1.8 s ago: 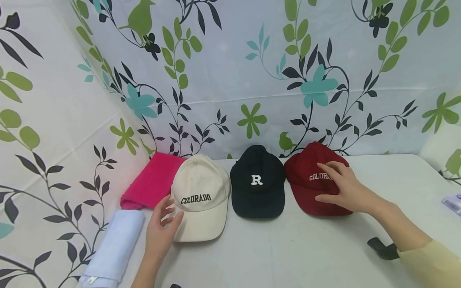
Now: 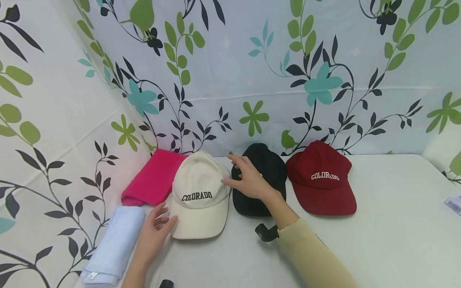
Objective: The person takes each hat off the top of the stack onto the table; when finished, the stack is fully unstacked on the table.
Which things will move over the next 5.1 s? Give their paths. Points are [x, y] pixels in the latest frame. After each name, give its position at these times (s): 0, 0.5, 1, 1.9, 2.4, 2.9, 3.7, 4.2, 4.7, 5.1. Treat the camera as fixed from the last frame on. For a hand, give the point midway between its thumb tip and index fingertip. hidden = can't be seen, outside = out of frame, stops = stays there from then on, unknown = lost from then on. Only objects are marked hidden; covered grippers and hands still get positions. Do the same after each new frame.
cream Colorado cap: [200, 195] [200, 195] [200, 195] [198, 193] [197, 190] [201, 185] [215, 186] [226, 185] [242, 179] [257, 175]
left hand: [168, 209] [169, 211] [171, 213] [171, 210] [170, 207] [174, 205] [186, 203] [195, 201] [209, 195] [224, 191]
right hand: [222, 168] [216, 170] [214, 174] [213, 173] [212, 169] [218, 163] [229, 157] [240, 151] [256, 144] [272, 139]

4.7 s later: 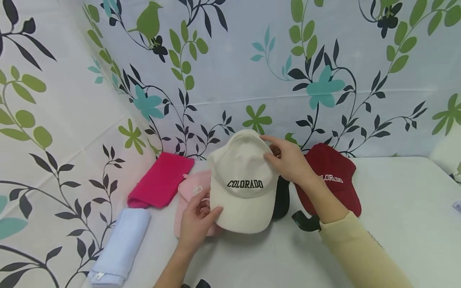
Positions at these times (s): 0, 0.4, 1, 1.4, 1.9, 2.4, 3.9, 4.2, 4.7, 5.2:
cream Colorado cap: [244, 182] [260, 178] [277, 175] [291, 169] [310, 165] [334, 165] [378, 166] [386, 167] [394, 170] [399, 173]
left hand: [212, 197] [227, 193] [244, 190] [257, 185] [276, 182] [299, 183] [344, 185] [352, 185] [364, 188] [368, 190]
right hand: [259, 146] [274, 142] [293, 140] [307, 134] [326, 129] [348, 126] [395, 128] [406, 129] [416, 132] [422, 136]

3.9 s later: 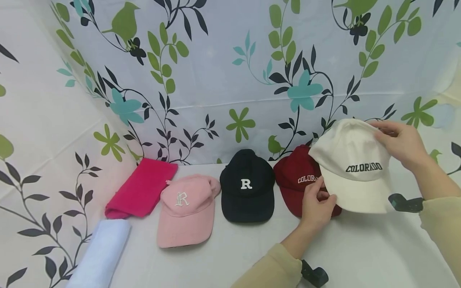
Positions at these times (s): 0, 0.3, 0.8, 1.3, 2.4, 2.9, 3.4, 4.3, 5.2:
cream Colorado cap: [354, 166] [362, 166] [369, 168] [372, 171] [372, 176] [366, 177] stops
left hand: [325, 185] [332, 185] [343, 186] [347, 189] [354, 191] [351, 189] [346, 186] [342, 181] [308, 184]
right hand: [369, 129] [378, 130] [387, 132] [393, 136] [385, 145] [381, 146] [379, 145] [367, 151] [367, 179]

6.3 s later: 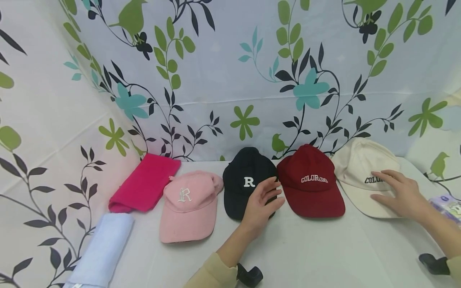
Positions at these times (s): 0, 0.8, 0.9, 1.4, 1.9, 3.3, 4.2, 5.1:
left hand: [276, 188] [264, 191] [263, 191] [253, 190] [244, 190] [201, 199] [158, 210] [152, 221]
right hand: [368, 182] [364, 178] [363, 178] [363, 173] [346, 162] [256, 158] [216, 159] [200, 170]

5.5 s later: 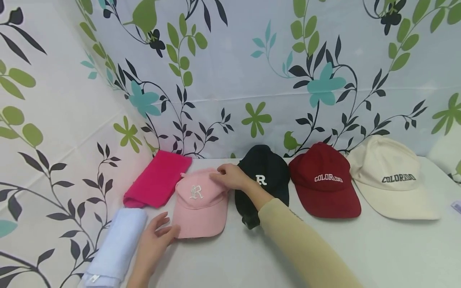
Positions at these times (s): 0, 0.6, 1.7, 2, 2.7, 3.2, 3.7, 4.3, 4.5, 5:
pink cap with R logo: [200, 203] [200, 202] [202, 202] [202, 200] [202, 194] [203, 187] [206, 183] stops
left hand: [170, 218] [173, 218] [178, 218] [178, 216] [178, 212] [181, 206] [183, 202] stops
right hand: [211, 172] [210, 171] [212, 165] [212, 164] [211, 159] [213, 154] [215, 151] [218, 152] stops

